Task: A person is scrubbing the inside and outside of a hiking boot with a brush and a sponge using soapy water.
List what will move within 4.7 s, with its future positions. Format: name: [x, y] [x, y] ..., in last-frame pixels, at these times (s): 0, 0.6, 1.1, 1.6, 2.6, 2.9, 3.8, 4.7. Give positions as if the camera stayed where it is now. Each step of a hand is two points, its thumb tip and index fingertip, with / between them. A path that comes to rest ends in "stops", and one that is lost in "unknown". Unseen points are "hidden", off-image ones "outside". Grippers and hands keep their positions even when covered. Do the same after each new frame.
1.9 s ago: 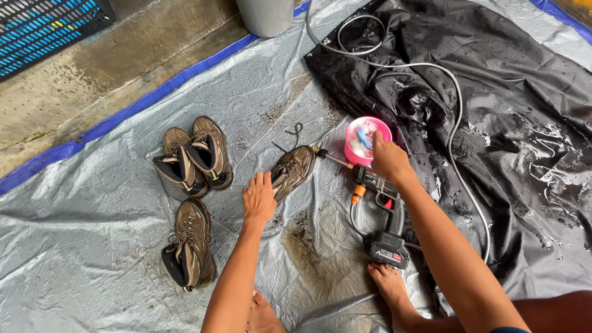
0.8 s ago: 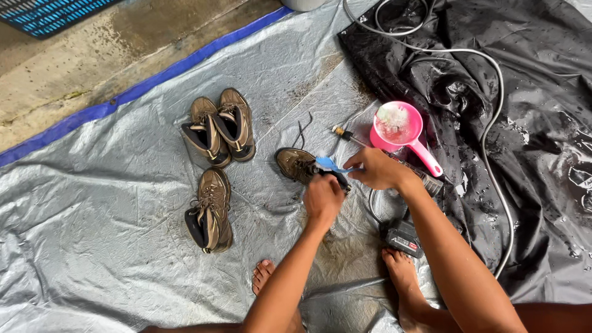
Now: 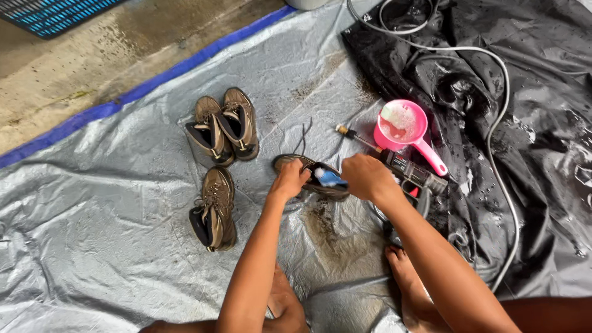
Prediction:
brown hiking boot: [312, 178] [306, 185] [315, 192] stops
blue scrub brush: [330, 179] [314, 185] [323, 185] [322, 187] [320, 184] [326, 185] [321, 186] [334, 185]
left hand: [307, 169]/[300, 175] [307, 191]/[309, 168] [309, 190]/[310, 176] [307, 180]/[307, 166] [303, 206]/[305, 177] stops
right hand: [355, 179]/[350, 177] [322, 188]/[319, 186] [332, 177]/[328, 179] [323, 188]/[319, 184] [326, 185]/[321, 182] [323, 189]/[319, 185] [324, 186]/[322, 184] [346, 177]/[350, 177]

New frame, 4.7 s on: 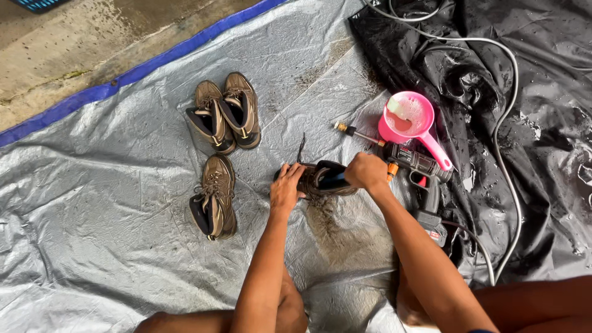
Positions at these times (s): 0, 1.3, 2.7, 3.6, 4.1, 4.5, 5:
blue scrub brush: [338, 177] [325, 181] [326, 180] [413, 116] [409, 132] [410, 114] [340, 179]
left hand: [303, 196]/[305, 169] [316, 196]/[313, 167] [318, 197]/[313, 168] [312, 178]/[311, 176] [315, 182]/[322, 171] [315, 181]/[317, 165] [312, 177]/[316, 164]
right hand: [350, 169]/[354, 169] [328, 187]/[325, 184] [326, 189]/[327, 189] [432, 123]/[432, 113] [418, 138]/[418, 132] [426, 128]/[427, 121] [357, 178]/[351, 172]

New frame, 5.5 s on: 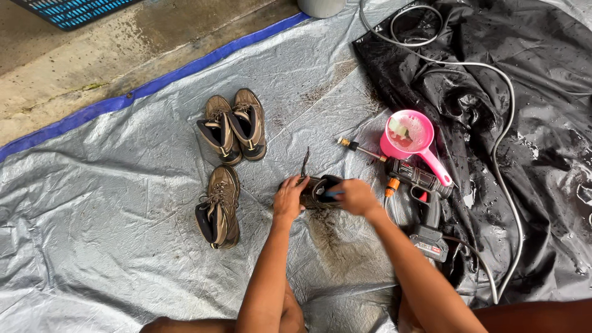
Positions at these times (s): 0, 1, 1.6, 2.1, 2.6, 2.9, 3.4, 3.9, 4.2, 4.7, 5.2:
blue scrub brush: [334, 193] [330, 194] [327, 194] [333, 194] [341, 194] [330, 194] [335, 192] [349, 188] stops
cordless pressure washer gun: [421, 183] [421, 183] [421, 183] [421, 183] [421, 183] [421, 183] [421, 183] [421, 183] [421, 183] [417, 176] [396, 163]
right hand: [335, 196]/[329, 192] [333, 198]/[326, 191] [330, 197]/[324, 191] [338, 198]/[331, 193] [358, 191]/[352, 189] [339, 199]/[333, 197] [344, 197]/[338, 191] [373, 182]/[376, 169] [402, 215]/[407, 191] [433, 206]/[444, 194] [410, 191]/[418, 174]

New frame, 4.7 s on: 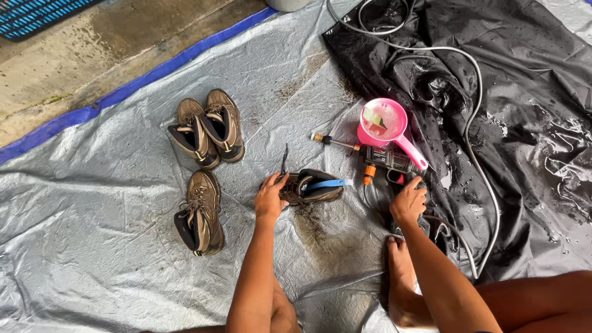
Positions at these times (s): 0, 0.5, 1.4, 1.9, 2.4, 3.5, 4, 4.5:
brown hiking boot: [304, 188] [304, 187] [304, 187] [305, 186] [306, 187] [295, 189] [289, 198] [290, 198]
pink plastic water scoop: [382, 122] [382, 122] [382, 122] [386, 95] [383, 90] [369, 112] [359, 151] [323, 148]
cordless pressure washer gun: [392, 165] [372, 153] [368, 139] [383, 138] stops
left hand: [287, 204]/[288, 175] [288, 203]/[288, 174] [287, 203]/[288, 174] [288, 203]/[288, 172] [287, 201]/[287, 174] [283, 203]/[282, 175] [278, 211]/[283, 183] [278, 210]/[284, 182]
right hand: [411, 193]/[420, 179] [388, 179]/[394, 162] [381, 160]/[390, 153] [371, 119]/[371, 111] [368, 122]/[364, 116] [362, 141]/[355, 138] [353, 181]/[348, 176] [319, 173]/[316, 174]

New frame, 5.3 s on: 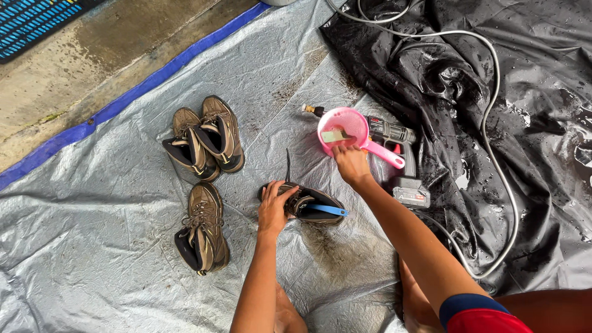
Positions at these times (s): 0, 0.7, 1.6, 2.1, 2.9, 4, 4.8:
pink plastic water scoop: [343, 131] [339, 143] stops
left hand: [291, 217]/[296, 187] [299, 216]/[304, 186] [302, 222]/[303, 188] [308, 201]/[298, 194] [302, 189]/[301, 200] [296, 216]/[299, 196] [300, 215]/[299, 191]
right hand: [338, 155]/[335, 152] [336, 167]/[334, 167] [325, 219]/[325, 219] [332, 210]/[331, 203] [326, 192]/[323, 189] [322, 202]/[323, 199] [314, 202]/[316, 200]

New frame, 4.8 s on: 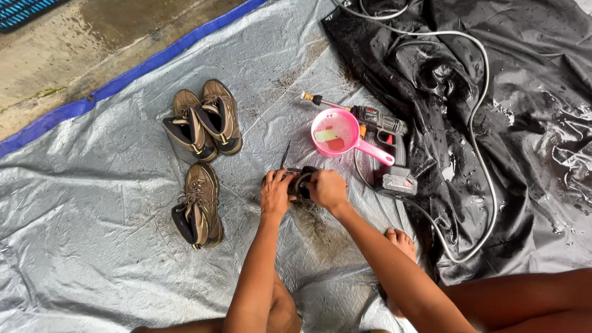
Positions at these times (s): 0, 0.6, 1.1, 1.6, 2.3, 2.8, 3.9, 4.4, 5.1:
blue scrub brush: hidden [321, 183] [319, 184] [318, 184] [315, 184] [323, 182] hidden [340, 163] [340, 136]
left hand: [295, 198]/[295, 176] [295, 199]/[294, 176] [295, 198]/[294, 177] [293, 198]/[292, 177] [294, 198]/[292, 177] [293, 198]/[292, 176] [295, 197]/[292, 176] [299, 198]/[294, 177] [298, 177]/[290, 178]
right hand: [309, 186]/[310, 184] [324, 182]/[325, 179] [305, 187]/[305, 185] [323, 181]/[323, 179] [314, 187]/[315, 183] [333, 177]/[339, 174] [307, 184]/[311, 187] [362, 156]/[365, 154] [357, 141]/[358, 131]

